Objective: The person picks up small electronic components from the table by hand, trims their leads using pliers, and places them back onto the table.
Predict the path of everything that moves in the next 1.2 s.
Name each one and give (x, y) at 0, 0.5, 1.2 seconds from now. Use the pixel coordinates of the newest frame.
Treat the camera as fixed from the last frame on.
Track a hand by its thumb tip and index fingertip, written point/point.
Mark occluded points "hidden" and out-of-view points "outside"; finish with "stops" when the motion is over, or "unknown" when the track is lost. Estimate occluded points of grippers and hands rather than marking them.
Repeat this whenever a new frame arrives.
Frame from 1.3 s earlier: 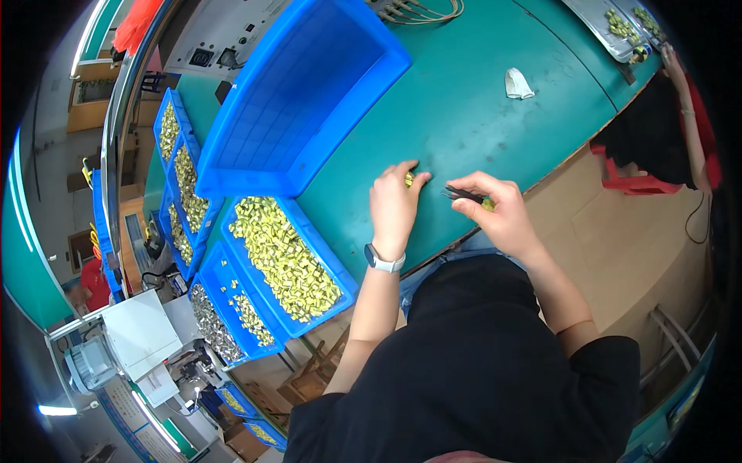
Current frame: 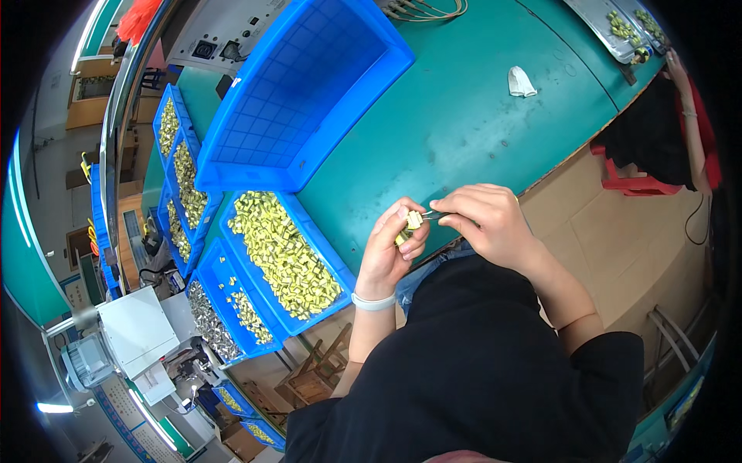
bunch of small yellow electronic components: (409, 226) (408, 219) (413, 208)
left hand: (398, 207)/(419, 210) (396, 207)/(412, 203) (409, 215)/(401, 207)

